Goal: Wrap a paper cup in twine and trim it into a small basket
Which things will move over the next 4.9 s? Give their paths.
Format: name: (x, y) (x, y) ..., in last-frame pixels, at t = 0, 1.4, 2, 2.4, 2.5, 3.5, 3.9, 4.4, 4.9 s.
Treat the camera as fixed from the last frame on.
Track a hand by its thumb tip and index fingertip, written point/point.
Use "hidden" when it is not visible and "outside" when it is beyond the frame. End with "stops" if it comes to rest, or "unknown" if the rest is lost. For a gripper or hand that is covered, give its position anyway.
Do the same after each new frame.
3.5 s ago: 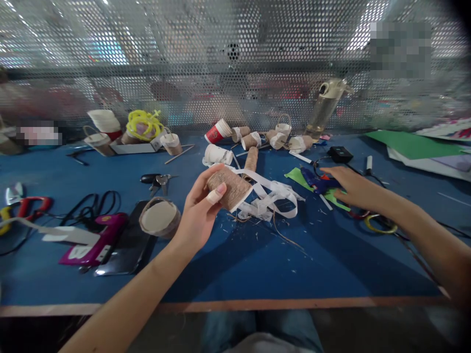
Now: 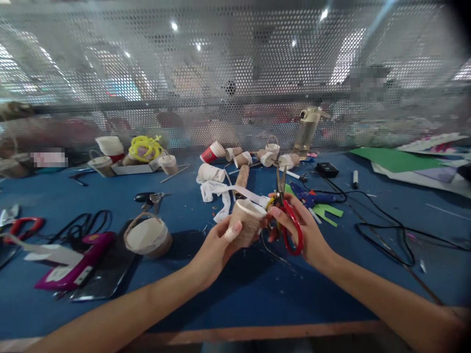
twine-wrapped paper cup: (247, 222) (245, 242) (245, 254) (248, 257) (248, 259) (253, 270) (257, 275) stops
scissors with red and yellow handles: (283, 211) (273, 234) (273, 241) (275, 239) (275, 240) (278, 242) stops
left hand: (242, 221)/(252, 213) (244, 248)/(244, 222) (241, 247)/(242, 232) (242, 249)/(244, 233) (243, 250)/(244, 233) (247, 258)/(252, 245) (251, 262)/(256, 248) (254, 266)/(260, 246) (253, 278)/(261, 250)
right hand: (273, 211)/(273, 198) (271, 238)/(266, 220) (276, 238)/(266, 220) (277, 232)/(268, 220) (277, 232)/(268, 220) (276, 228)/(270, 222) (272, 228)/(270, 224) stops

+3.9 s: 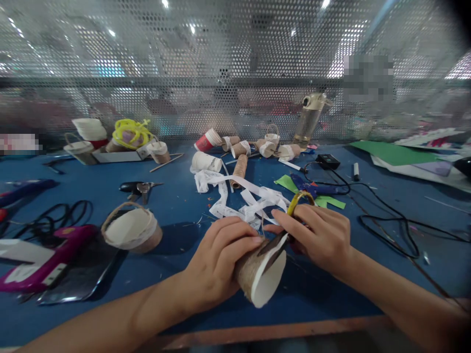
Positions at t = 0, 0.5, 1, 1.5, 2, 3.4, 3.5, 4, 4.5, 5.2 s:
twine-wrapped paper cup: (260, 274) (261, 272) (261, 276) (260, 275) (261, 277) (261, 279) (261, 279) (262, 279) (262, 284) (264, 288)
scissors with red and yellow handles: (285, 234) (285, 234) (284, 235) (283, 233) (283, 236) (281, 240) (281, 240) (281, 240) (282, 242) (282, 247)
left hand: (252, 258)/(259, 243) (255, 262)/(263, 241) (254, 275)/(265, 245) (258, 282)/(267, 245) (257, 285)/(267, 247) (260, 296)/(268, 249) (260, 296)/(268, 249) (260, 298)/(269, 250) (259, 300)/(269, 254) (261, 306)/(270, 261)
right hand: (275, 220)/(274, 216) (274, 222)/(274, 216) (273, 222)/(274, 216) (273, 224)/(271, 217) (272, 225)/(272, 217) (272, 226)/(271, 222) (271, 227)/(270, 222) (274, 227)/(276, 227) (276, 227)/(271, 225) (273, 233)/(272, 229)

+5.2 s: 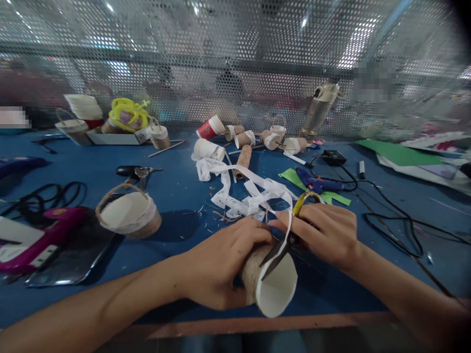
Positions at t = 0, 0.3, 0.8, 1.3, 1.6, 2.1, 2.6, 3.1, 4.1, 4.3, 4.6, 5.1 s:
twine-wrapped paper cup: (269, 279) (269, 284) (267, 287) (266, 296) (264, 292) (262, 295) (261, 258) (264, 275) (263, 292) (263, 297) (262, 298) (263, 308)
scissors with red and yellow handles: (288, 239) (287, 240) (285, 242) (285, 249) (289, 247) (285, 252) (291, 223) (293, 234) (291, 242) (290, 248) (288, 246) (292, 250)
left hand: (265, 297)/(278, 252) (265, 307)/(277, 258) (255, 313)/(276, 259) (242, 323)/(276, 269) (249, 328)/(279, 267) outside/(277, 273) (261, 295)/(270, 227) (261, 323)/(281, 248) (248, 347)/(278, 267) outside/(277, 275) outside/(277, 278) outside/(283, 290)
right hand: (279, 225)/(279, 220) (280, 223)/(277, 220) (284, 222)/(278, 224) (279, 231)/(274, 227) (282, 228)/(276, 222) (280, 225)/(274, 227) (284, 212)/(281, 206) (282, 223)/(282, 214) (277, 229)/(275, 222) (276, 231)/(276, 226) (274, 233)/(273, 226) (274, 236)/(272, 230)

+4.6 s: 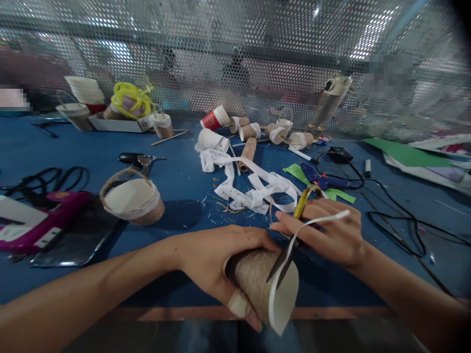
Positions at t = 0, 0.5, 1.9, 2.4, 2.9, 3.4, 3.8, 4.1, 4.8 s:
twine-wrapped paper cup: (266, 287) (267, 297) (265, 298) (265, 298) (264, 298) (267, 257) (269, 262) stops
scissors with red and yellow handles: (293, 239) (297, 243) (302, 246) (301, 246) (301, 240) (311, 226) (310, 229) stops
left hand: outside/(282, 269) outside/(287, 281) outside/(276, 280) outside/(276, 284) (239, 349)/(275, 280) (262, 254)/(272, 226) (266, 249)/(271, 234) (266, 247)/(271, 236) (271, 244)/(272, 237)
right hand: (278, 226)/(278, 218) (278, 229)/(277, 222) (283, 232)/(284, 228) (280, 236)/(281, 228) (281, 235)/(280, 232) (292, 211)/(296, 208) (290, 212)/(296, 207) (289, 216)/(295, 210) (298, 214)/(290, 211)

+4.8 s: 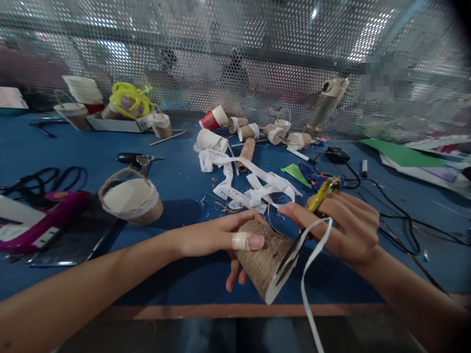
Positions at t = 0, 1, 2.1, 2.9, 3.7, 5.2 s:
twine-wrapped paper cup: (268, 259) (266, 246) (266, 220) (264, 225) (264, 228) (265, 230)
scissors with red and yellow handles: (305, 229) (317, 234) (314, 207) (311, 211) (316, 213) (319, 208)
left hand: (268, 242)/(269, 236) (267, 233)/(268, 225) (268, 252)/(271, 201) (250, 236)/(275, 208) (251, 243)/(277, 212) (259, 253)/(280, 209)
right hand: (294, 212)/(287, 209) (291, 215)/(294, 215) (290, 201)/(291, 200) (294, 206)/(290, 206) (290, 205)/(298, 212) (297, 205)/(294, 213)

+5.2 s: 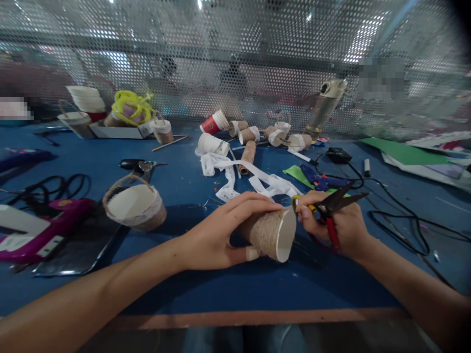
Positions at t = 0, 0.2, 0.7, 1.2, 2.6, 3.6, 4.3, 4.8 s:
twine-wrapped paper cup: (271, 233) (271, 232) (271, 231) (270, 220) (263, 241) (263, 238) (261, 244) (261, 231)
scissors with red and yellow handles: (325, 210) (324, 211) (327, 217) (323, 215) (313, 231) (321, 234) (307, 225) (301, 217)
left hand: (265, 257)/(286, 212) (263, 255)/(284, 209) (265, 257)/(283, 209) (268, 254)/(274, 196) (265, 240)/(273, 227) (264, 243)/(275, 217) (262, 238)/(272, 213) (263, 253)/(274, 200)
right hand: (302, 207)/(299, 215) (303, 211)/(297, 214) (303, 218)/(299, 221) (306, 215)/(296, 217) (297, 226)/(296, 229) (307, 224)/(304, 230) (297, 222)/(291, 214) (306, 207)/(291, 206)

